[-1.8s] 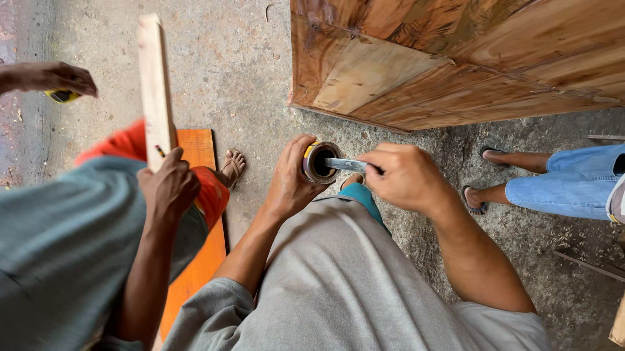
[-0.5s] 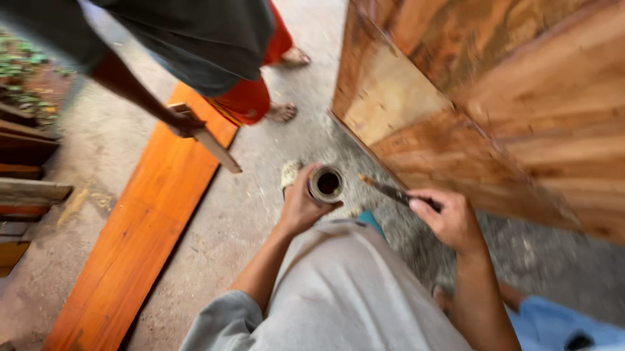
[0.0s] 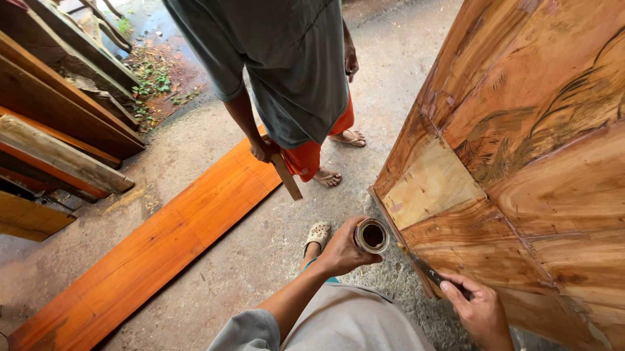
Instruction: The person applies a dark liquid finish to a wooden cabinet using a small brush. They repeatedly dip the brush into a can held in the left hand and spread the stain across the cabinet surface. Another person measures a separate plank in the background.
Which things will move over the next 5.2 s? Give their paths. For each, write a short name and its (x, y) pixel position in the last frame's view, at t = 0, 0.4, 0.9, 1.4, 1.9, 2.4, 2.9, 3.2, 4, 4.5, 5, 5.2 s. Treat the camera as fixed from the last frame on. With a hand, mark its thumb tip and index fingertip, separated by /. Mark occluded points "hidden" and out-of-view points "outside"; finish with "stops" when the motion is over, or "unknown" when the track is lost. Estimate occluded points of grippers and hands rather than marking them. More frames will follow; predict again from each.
small open tin can: (371, 236) (378, 233) (376, 250) (370, 245) (371, 247) (358, 254) (355, 266) (355, 263) (335, 308) (352, 268) (356, 265) (357, 264)
black-handled knife: (433, 274) (436, 276) (465, 300) (547, 286) (566, 316) (557, 241) (526, 222) (522, 224) (496, 264) (531, 234) (528, 230) (510, 239)
left hand: (380, 260)/(373, 222) (386, 258)/(380, 220) (388, 275)/(381, 236) (384, 266)/(381, 228) (379, 271)/(379, 234) (364, 279)/(360, 241) (364, 290)/(357, 252) (363, 287)/(355, 250) (357, 324)/(355, 277) (360, 293)/(354, 255) (363, 291)/(360, 252) (365, 289)/(362, 251)
right hand: (445, 287)/(441, 277) (448, 287)/(445, 276) (477, 318)/(475, 308) (566, 306)/(569, 296) (558, 297)/(566, 292) (564, 266)/(566, 254) (535, 249)/(536, 229) (527, 245)/(532, 232) (522, 246)/(524, 226) (540, 261)/(541, 247) (532, 259)/(538, 245) (520, 257)/(524, 244)

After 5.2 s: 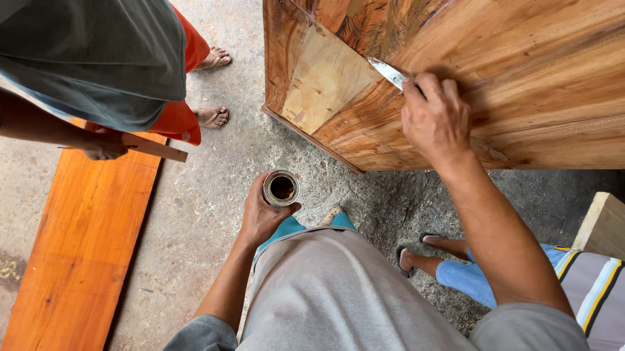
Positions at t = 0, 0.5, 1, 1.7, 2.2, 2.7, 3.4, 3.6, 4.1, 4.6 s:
black-handled knife: (398, 79) (398, 75) (391, 44) (366, 41) (365, 32) (362, 29) (358, 33) (355, 44) (350, 45) (351, 48)
right hand: (412, 93)/(412, 77) (410, 94)/(410, 80) (398, 66)/(399, 52) (376, 64)/(374, 50) (386, 49)/(376, 33) (372, 53)/(370, 40) (373, 47)/(370, 34) (372, 50)/(370, 38) (369, 58)/(363, 43) (372, 72)/(362, 52)

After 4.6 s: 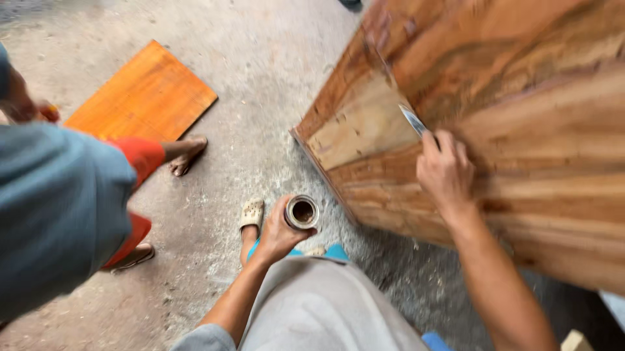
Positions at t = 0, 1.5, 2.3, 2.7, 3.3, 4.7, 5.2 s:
small open tin can: (302, 213) (303, 195) (302, 198) (301, 200) (299, 200) (300, 197) (302, 194)
black-handled knife: (418, 126) (450, 169) (457, 175) (447, 172) (447, 175) (489, 167) (483, 161)
left hand: (315, 229)/(297, 195) (311, 217)/(303, 181) (309, 221)/(303, 185) (309, 221)/(303, 187) (308, 222)/(303, 188) (307, 219)/(300, 183) (308, 217)/(305, 183)
right hand: (427, 152)/(426, 133) (458, 192)/(458, 181) (463, 196)/(463, 181) (458, 195)/(457, 182) (458, 195)/(459, 181) (491, 196)/(501, 179) (482, 189)/(490, 172)

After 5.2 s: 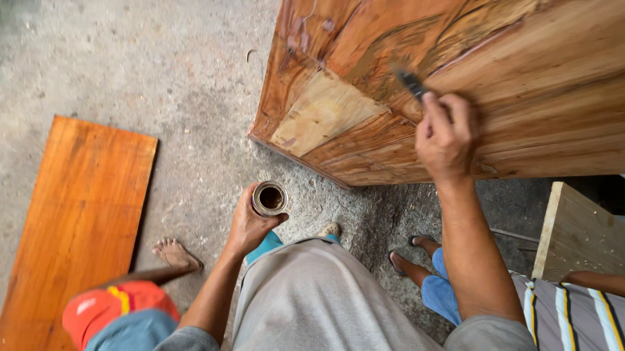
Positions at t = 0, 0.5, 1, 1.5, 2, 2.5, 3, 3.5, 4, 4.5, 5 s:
small open tin can: (270, 198) (285, 184) (331, 207) (330, 201) (335, 210) (318, 186) (320, 200) (307, 237) stops
black-handled knife: (416, 88) (350, 201) (347, 213) (412, 227) (458, 228) (438, 231) (444, 238) (457, 197) (458, 195) (460, 187) (457, 192)
left hand: (287, 216)/(267, 186) (299, 204)/(282, 168) (329, 218)/(335, 182) (345, 223)/(330, 187) (352, 234)/(334, 197) (332, 215)/(319, 171) (336, 228)/(323, 187) (327, 258)/(306, 222) (331, 258)/(307, 220) stops
right hand: (426, 115)/(427, 96) (364, 207)/(359, 198) (357, 225)/(354, 216) (424, 236)/(420, 232) (461, 241)/(464, 236) (437, 247)/(441, 240) (443, 235)/(445, 228) (459, 214)/(464, 208) (460, 208)/(467, 201) (463, 202)/(470, 193) (460, 205)/(468, 198)

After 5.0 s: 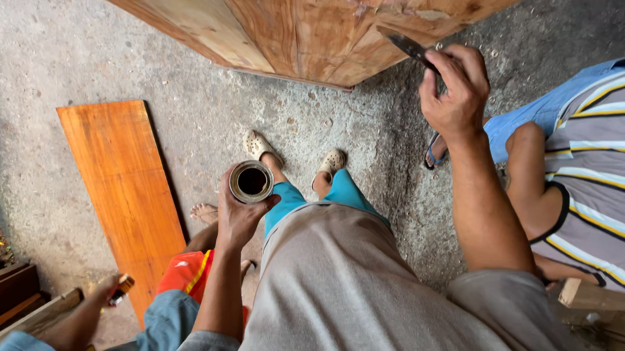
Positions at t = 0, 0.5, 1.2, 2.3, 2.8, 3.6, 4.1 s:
small open tin can: (251, 181) (254, 182) (253, 184) (259, 181) (258, 181) (262, 183) (268, 184)
black-handled knife: (417, 52) (428, 41) (407, 47) (425, 44) (420, 42) (393, 46) (376, 55)
left hand: (279, 196)/(245, 162) (283, 199)/(249, 165) (282, 199)/(248, 164) (286, 200)/(254, 164) (286, 200)/(253, 164) (290, 200)/(257, 166) (294, 201)/(261, 166)
right hand: (431, 68)/(433, 52) (444, 58)/(442, 46) (425, 69)/(423, 49) (439, 64)/(438, 48) (436, 63)/(435, 48) (412, 61)/(409, 44) (397, 71)/(393, 56)

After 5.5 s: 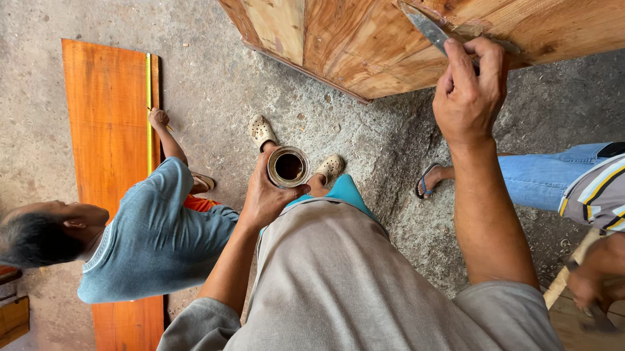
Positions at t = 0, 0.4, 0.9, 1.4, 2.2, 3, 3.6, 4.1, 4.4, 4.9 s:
small open tin can: (288, 167) (287, 166) (284, 168) (286, 165) (286, 167) (283, 165) (285, 163) (285, 160) (274, 145) (271, 141)
black-handled knife: (436, 35) (437, 36) (438, 33) (430, 36) (408, 13) (414, 11) (421, 12) outside outside outside
left hand: (309, 189)/(288, 155) (307, 188)/(286, 152) (306, 188)/(286, 152) (308, 186)/(288, 152) (309, 188)/(289, 154) (306, 183)/(285, 151) (308, 181)/(283, 149) (309, 177)/(283, 145) (296, 162)/(269, 131) (292, 159)/(266, 127)
right hand: (457, 66)/(450, 43) (453, 60)/(449, 46) (464, 58)/(453, 44) (449, 67)/(444, 47) (443, 42)/(430, 26) (444, 35)/(434, 19) (452, 42)/(440, 20) (424, 21)/(414, 6) (439, 22)/(422, 4) (441, 6)/outside

